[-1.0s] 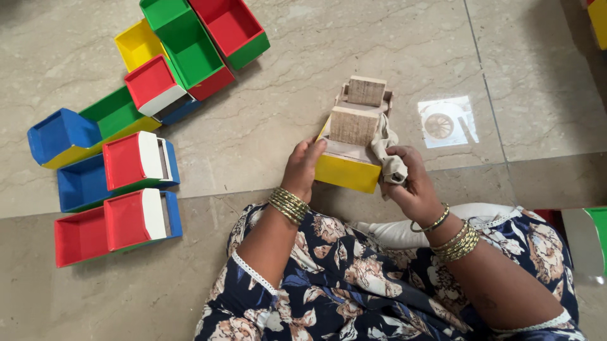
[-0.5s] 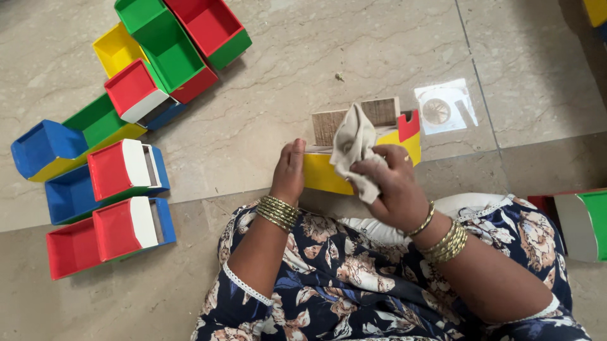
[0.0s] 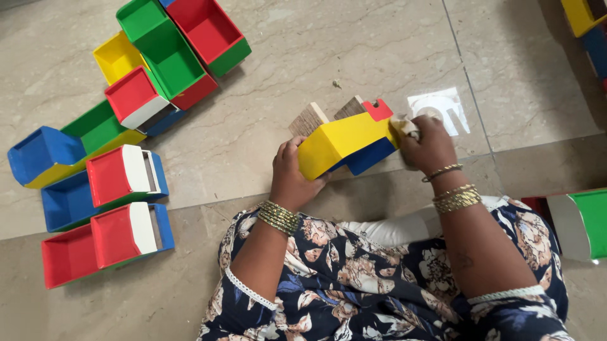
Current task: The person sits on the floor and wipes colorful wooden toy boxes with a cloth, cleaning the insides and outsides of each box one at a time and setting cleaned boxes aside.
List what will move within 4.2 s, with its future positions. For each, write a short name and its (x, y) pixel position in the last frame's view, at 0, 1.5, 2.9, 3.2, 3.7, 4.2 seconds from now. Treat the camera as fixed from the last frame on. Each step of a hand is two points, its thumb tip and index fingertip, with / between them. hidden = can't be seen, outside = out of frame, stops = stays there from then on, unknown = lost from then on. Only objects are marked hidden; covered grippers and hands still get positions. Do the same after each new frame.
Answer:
yellow wooden toy truck box with blue inside: (347, 140) (363, 145) (348, 155) (358, 150) stops
beige wiping cloth: (408, 126) (419, 117) (378, 134) (408, 127) (420, 136) (410, 139)
left hand: (330, 172)/(305, 137) (335, 184)/(329, 140) (347, 191)/(327, 143) (344, 184)/(312, 127) (350, 193)/(324, 131) (354, 191)/(314, 121)
right hand: (405, 131)/(411, 124) (411, 113)/(415, 112) (376, 137)/(380, 129) (397, 120)/(410, 121) (408, 117)/(420, 118) (395, 119)/(408, 117)

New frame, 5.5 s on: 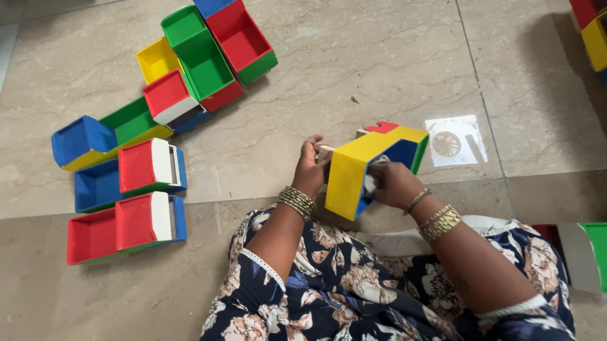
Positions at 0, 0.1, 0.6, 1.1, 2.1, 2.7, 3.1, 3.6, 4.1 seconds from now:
yellow wooden toy truck box with blue inside: (372, 165) (373, 165) (372, 171) (371, 175) (367, 170) (369, 169) (371, 174) (363, 174) (362, 174)
beige wiping cloth: (373, 176) (379, 173) (367, 191) (360, 208) (367, 167) (371, 174) (364, 197) (388, 192) (359, 181)
left hand: (332, 153)/(322, 138) (329, 149)/(327, 139) (332, 150)/(330, 161) (332, 149)/(333, 160) (317, 148)/(325, 152) (323, 144)/(328, 156) (333, 146)/(335, 151) (321, 143)/(324, 154) (317, 144)/(320, 158)
right hand: (374, 186)/(369, 172) (378, 177)/(373, 164) (369, 195)/(360, 175) (363, 207)/(358, 196) (354, 206)/(339, 183) (362, 189)/(357, 166) (367, 201)/(352, 180) (395, 186)/(383, 182) (360, 196)/(355, 186)

